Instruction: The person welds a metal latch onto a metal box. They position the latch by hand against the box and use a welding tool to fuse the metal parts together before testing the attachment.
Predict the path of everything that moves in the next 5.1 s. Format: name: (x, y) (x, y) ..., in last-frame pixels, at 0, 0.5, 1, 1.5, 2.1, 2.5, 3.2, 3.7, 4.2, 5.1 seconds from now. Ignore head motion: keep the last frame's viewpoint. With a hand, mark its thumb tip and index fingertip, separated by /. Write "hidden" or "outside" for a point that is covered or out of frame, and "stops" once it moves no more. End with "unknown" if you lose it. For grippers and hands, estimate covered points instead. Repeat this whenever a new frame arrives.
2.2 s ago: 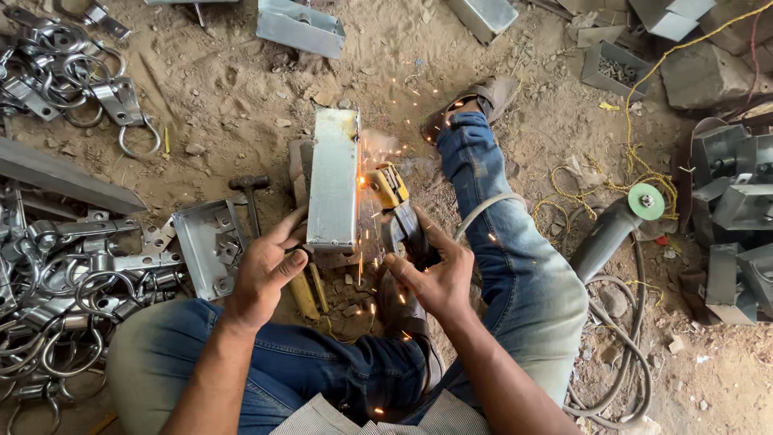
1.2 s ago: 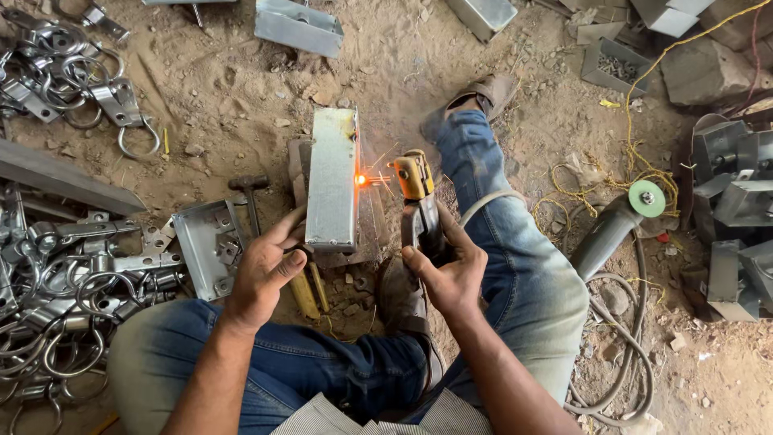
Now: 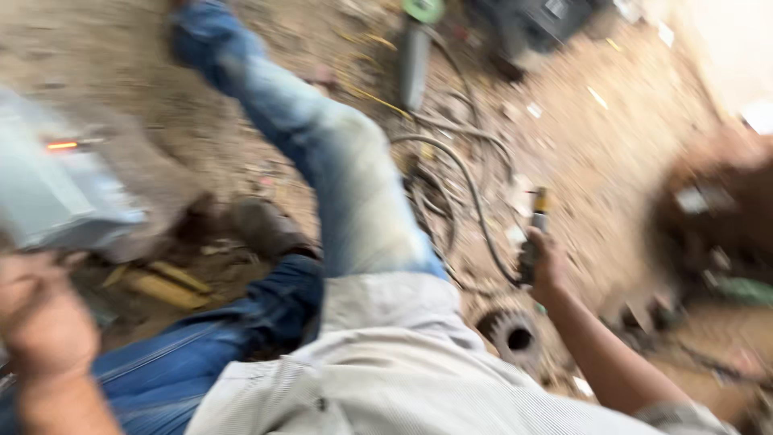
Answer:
metal box with ring latch: (54, 181) (46, 176) (36, 169) (42, 177) (73, 169) (97, 175) (71, 201) (54, 209) (66, 204) (62, 200)
yellow and black welding electrode holder: (534, 236) (527, 275) (478, 285) (464, 296) stops
right hand: (532, 230)/(530, 240) (506, 270)/(510, 286) (476, 262)/(482, 270) (478, 218)/(498, 207) (481, 179)/(489, 158) (474, 181)/(483, 154) (469, 187)/(477, 153) (434, 196)/(437, 162) (422, 201)/(422, 168) (412, 198)/(412, 163)

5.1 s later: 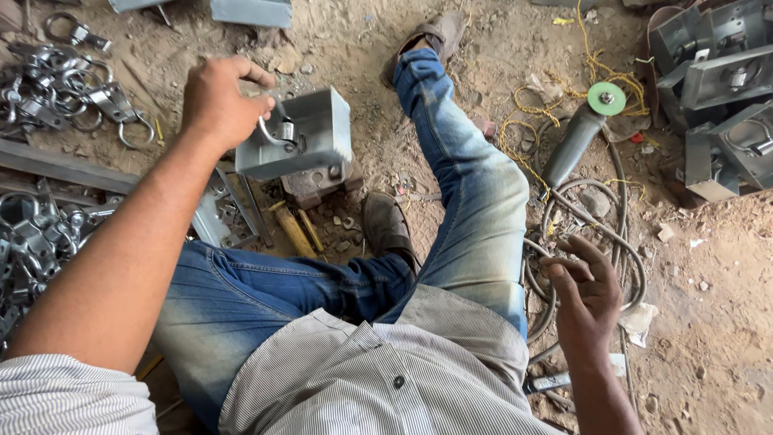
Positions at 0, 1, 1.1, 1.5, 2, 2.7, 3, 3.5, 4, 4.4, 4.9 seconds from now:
metal box with ring latch: (295, 134) (299, 118) (298, 115) (303, 114) (302, 113) (302, 120) (305, 120) (312, 127) (316, 135) (313, 135) (322, 139)
small silver wrench: (351, 225) hidden hidden hidden hidden (391, 209) (376, 122) (404, 190) (324, 114) (318, 112) (311, 110)
left hand: (272, 100)/(269, 86) (288, 87)/(277, 77) (285, 89)/(276, 78) (278, 84)/(277, 76) (277, 84)/(276, 80) (261, 84)/(258, 88) (261, 86)/(258, 81) (257, 96)/(253, 99) (261, 94)/(255, 102) (262, 94)/(260, 107) (296, 103)/(272, 100)
right hand: (553, 267)/(569, 237) (339, 232)/(341, 221) (339, 227)/(340, 222) (343, 221)/(347, 221) (341, 219)/(335, 205) (388, 184)/(389, 188) (363, 126)/(368, 134) (401, 170)/(389, 161) (342, 103)/(343, 110) (334, 92)/(326, 107) (322, 95)/(313, 102)

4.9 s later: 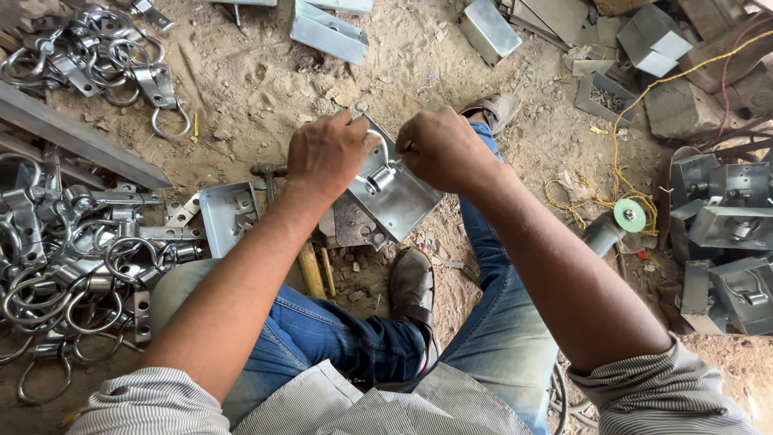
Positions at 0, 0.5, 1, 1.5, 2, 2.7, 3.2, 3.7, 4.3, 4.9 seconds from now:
metal box with ring latch: (389, 184) (386, 180) (389, 182) (393, 184) (382, 175) (372, 172) (368, 167) (369, 160) stops
small silver wrench: (397, 160) (406, 163) (407, 154) hidden hidden (387, 151) (386, 150) (390, 145) (391, 146) (411, 141)
left hand: (375, 144)/(352, 135) (374, 141)/(352, 137) (384, 147)/(358, 142) (383, 146)/(358, 142) (374, 131)/(351, 135) (370, 123)/(348, 122) (360, 117)/(343, 111) (356, 115)/(330, 124) (357, 118)/(330, 121) (356, 112)/(327, 121)
right hand: (413, 150)/(400, 152) (421, 157)/(407, 153) (414, 148)/(402, 146) (411, 140)/(407, 154) (401, 128)/(399, 145) (395, 141)/(396, 155) (404, 147)/(402, 159) (408, 148)/(412, 166) (413, 156)/(396, 152) (428, 148)/(426, 143)

